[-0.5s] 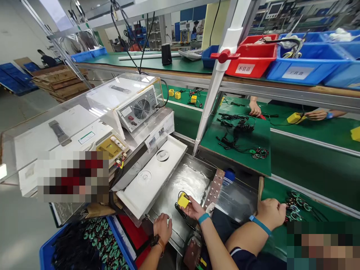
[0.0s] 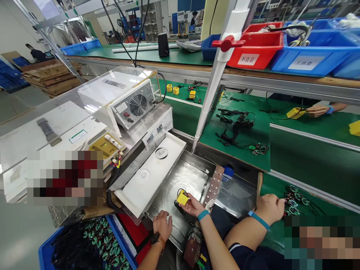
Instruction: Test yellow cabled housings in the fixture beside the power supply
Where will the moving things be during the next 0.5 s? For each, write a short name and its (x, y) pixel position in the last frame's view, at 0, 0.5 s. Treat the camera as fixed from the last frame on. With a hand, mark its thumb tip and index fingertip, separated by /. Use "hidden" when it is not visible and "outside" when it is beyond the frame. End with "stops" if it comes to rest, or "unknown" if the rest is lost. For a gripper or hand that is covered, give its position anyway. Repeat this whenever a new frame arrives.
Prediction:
right hand: (178, 216)/(175, 213) (179, 203)/(180, 204)

